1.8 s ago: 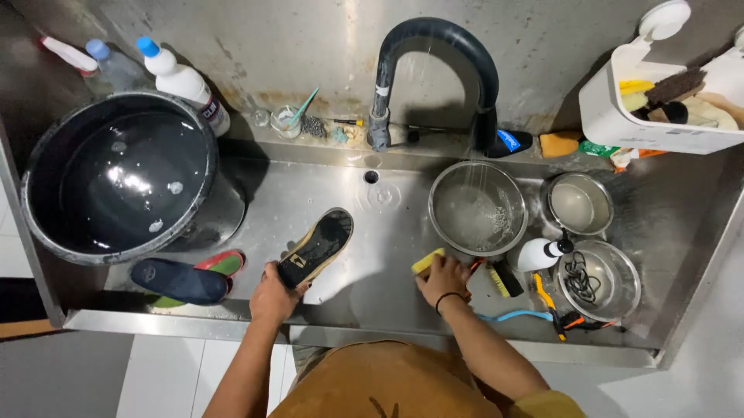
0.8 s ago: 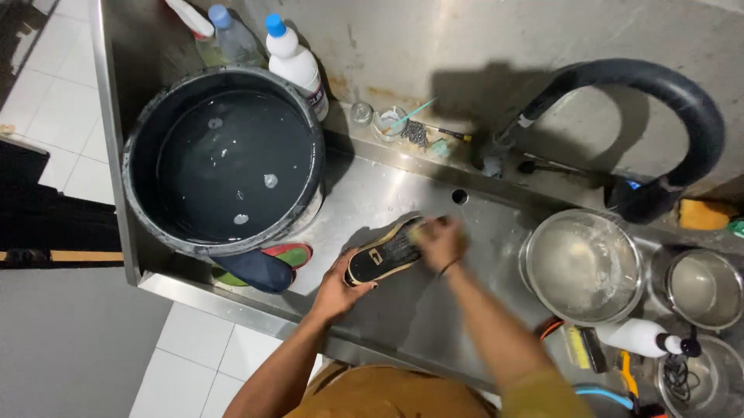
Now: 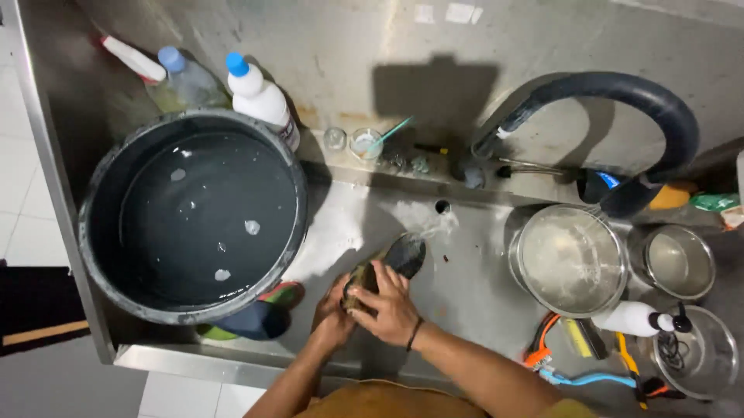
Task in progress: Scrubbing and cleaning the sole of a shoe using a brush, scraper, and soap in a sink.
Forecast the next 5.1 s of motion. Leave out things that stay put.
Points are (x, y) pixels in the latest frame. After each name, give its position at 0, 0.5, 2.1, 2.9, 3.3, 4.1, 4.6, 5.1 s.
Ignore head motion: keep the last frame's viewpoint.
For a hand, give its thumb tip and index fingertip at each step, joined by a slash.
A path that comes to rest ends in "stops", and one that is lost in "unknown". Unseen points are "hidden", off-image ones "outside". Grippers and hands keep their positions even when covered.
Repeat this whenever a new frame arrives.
sneaker with black sole and tan rim: (386, 267) (387, 265) (380, 263) (369, 279) (379, 276) (380, 282) (379, 273) (370, 281)
yellow-bristled block brush: (363, 284) (433, 236) (374, 266) (386, 275) (445, 245) (364, 287) (421, 222) (390, 264)
left hand: (368, 306)/(349, 272) (372, 311)/(350, 275) (369, 308)/(352, 275) (359, 317)/(333, 285) (365, 324)/(337, 288) (367, 320)/(357, 290) (370, 322)/(343, 287) (368, 326)/(343, 291)
right hand: (370, 282)/(371, 271) (414, 247)/(417, 244) (371, 279)/(375, 256) (432, 263)/(393, 259) (420, 261)/(427, 251) (369, 291)/(365, 275) (405, 240)/(410, 245) (388, 279)/(393, 270)

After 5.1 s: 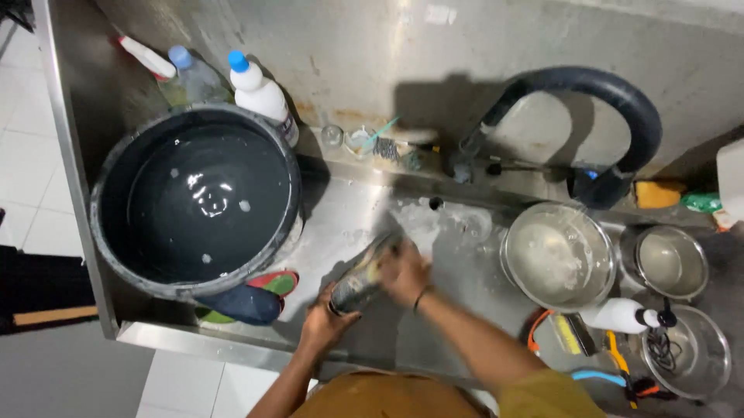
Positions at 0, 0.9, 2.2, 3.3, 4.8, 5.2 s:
sneaker with black sole and tan rim: (364, 275) (373, 256) (358, 276) (384, 259) (370, 265) (353, 280)
yellow-bristled block brush: (384, 259) (411, 246) (557, 253) (413, 264) (416, 250) (388, 255)
left hand: (360, 318)/(338, 284) (356, 301)/(357, 254) (342, 315)/(325, 273) (408, 277)/(402, 253) (355, 303)/(349, 275) (320, 326)/(321, 303)
right hand: (381, 273)/(387, 265) (399, 256)/(402, 247) (527, 252)/(540, 244) (432, 262)/(436, 249) (407, 251)/(407, 247) (382, 262)/(386, 249)

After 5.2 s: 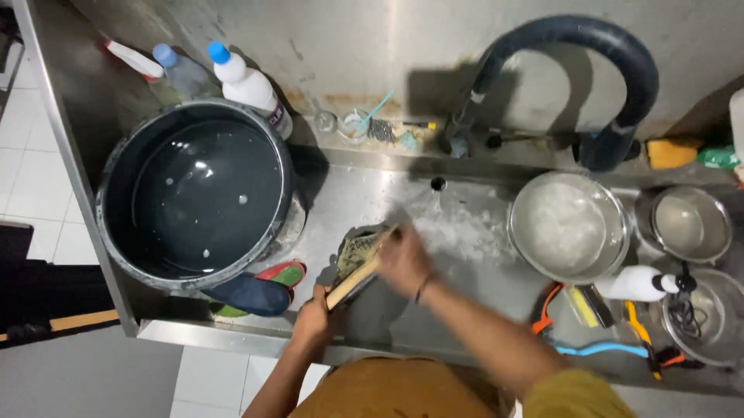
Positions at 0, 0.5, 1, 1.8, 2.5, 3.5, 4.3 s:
sneaker with black sole and tan rim: (357, 265) (368, 257) (371, 253) (396, 239) (377, 241) (373, 259) (383, 257)
yellow-bristled block brush: (389, 238) (440, 217) (544, 222) (416, 242) (388, 258) (561, 224) (438, 224)
left hand: (327, 311)/(328, 289) (339, 318)/(330, 297) (402, 268)/(403, 224) (400, 269)/(395, 238) (380, 279)/(360, 246) (338, 264)/(325, 273) (339, 265)/(346, 271)
right hand: (384, 245)/(388, 232) (414, 228)/(426, 226) (514, 228)/(531, 220) (420, 256)/(425, 239) (397, 253)/(403, 249) (536, 224)/(541, 219) (418, 237)/(424, 231)

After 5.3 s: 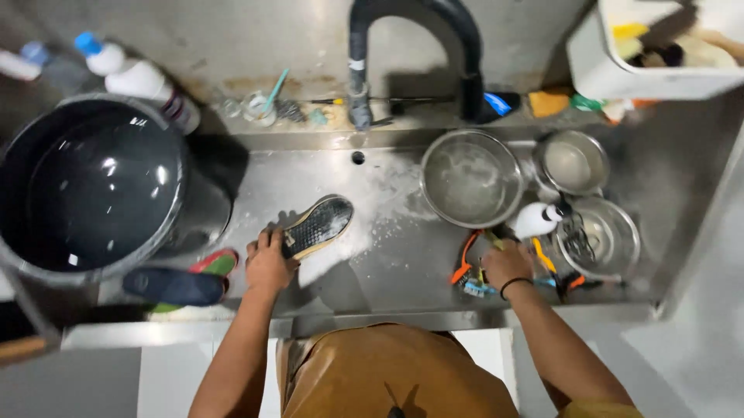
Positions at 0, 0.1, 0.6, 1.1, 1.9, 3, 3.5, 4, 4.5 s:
sneaker with black sole and tan rim: (315, 228) (317, 227) (315, 230) (317, 231) (307, 231) (299, 233) (301, 232) (301, 236) (309, 240)
yellow-bristled block brush: (498, 239) (497, 244) (492, 269) stops
orange and black handled brush: (465, 258) (463, 266) (441, 244) (415, 186) (344, 199) (352, 211) (332, 186) (344, 211) (344, 199)
left hand: (298, 263)/(280, 230) (298, 262)/(280, 231) (293, 267)/(281, 238) (309, 267)/(292, 238) (311, 239)/(308, 213) (306, 235)/(301, 210) (308, 236)/(300, 210) (313, 241)/(302, 214) (313, 237)/(306, 217)
right hand: (479, 258)/(489, 259) (466, 247)/(463, 248) (454, 240)/(450, 233) (422, 188)/(418, 198) (349, 203)/(361, 211) (351, 205)/(362, 216) (335, 188)/(349, 199) (345, 208)/(358, 220) (346, 202)/(358, 214)

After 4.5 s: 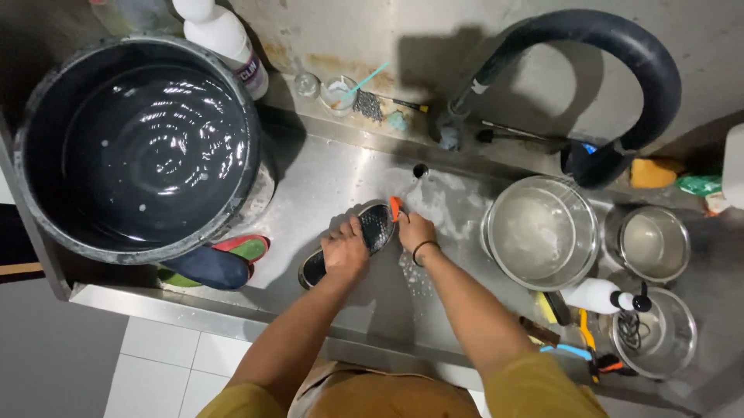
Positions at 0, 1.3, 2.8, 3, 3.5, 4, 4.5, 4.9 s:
sneaker with black sole and tan rim: (349, 244) (353, 242) (373, 242) (376, 236) (374, 236) (369, 236) (374, 243) (372, 242)
orange and black handled brush: (399, 212) (399, 226) (396, 199) (407, 193) (392, 202) (378, 212) (399, 200) (381, 219)
left hand: (354, 242)/(351, 217) (364, 242)/(353, 218) (358, 273)/(357, 239) (356, 271)/(356, 239) (359, 272)/(356, 239) stops
right hand: (400, 216)/(406, 229) (403, 231)/(405, 244) (399, 207)/(398, 204) (399, 204)/(400, 202) (392, 209)/(388, 209) (390, 215)/(387, 219) (398, 206)/(400, 203) (393, 216)/(388, 219)

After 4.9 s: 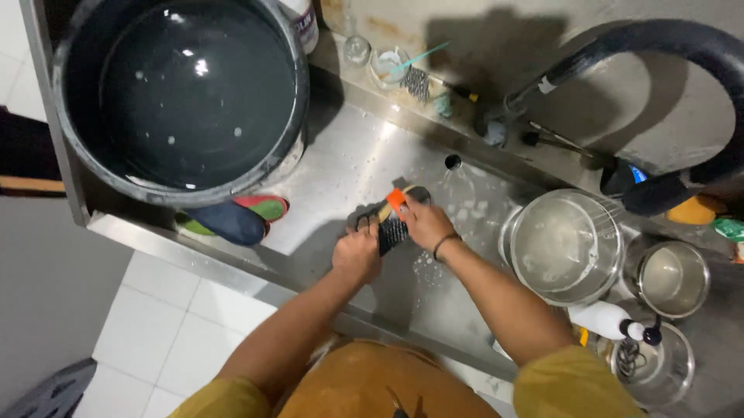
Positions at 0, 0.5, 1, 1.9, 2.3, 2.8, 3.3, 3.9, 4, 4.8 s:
sneaker with black sole and tan rim: (387, 225) (390, 228) (393, 217) (400, 214) (398, 214) (397, 213) (394, 206) (387, 214) (388, 217) (396, 222)
orange and black handled brush: (400, 203) (424, 203) (430, 185) (432, 203) (422, 235) (420, 230) (423, 178) (407, 195) (411, 196) (433, 244)
left hand: (373, 253)/(371, 217) (368, 246)/(371, 218) (370, 247)/(373, 217) (374, 241)/(375, 214) (379, 253)/(370, 219) (380, 252)/(368, 214) (377, 249)/(368, 213) (373, 244)/(366, 217) (373, 234)/(368, 219) (373, 255)/(370, 215)
right hand: (413, 203)/(407, 205) (428, 202)/(427, 199) (424, 203)/(419, 202) (428, 213)/(430, 208) (429, 237)/(431, 230) (426, 230)/(428, 222) (420, 188)/(414, 194) (407, 208)/(404, 204) (407, 206)/(411, 196) (433, 253)/(429, 250)

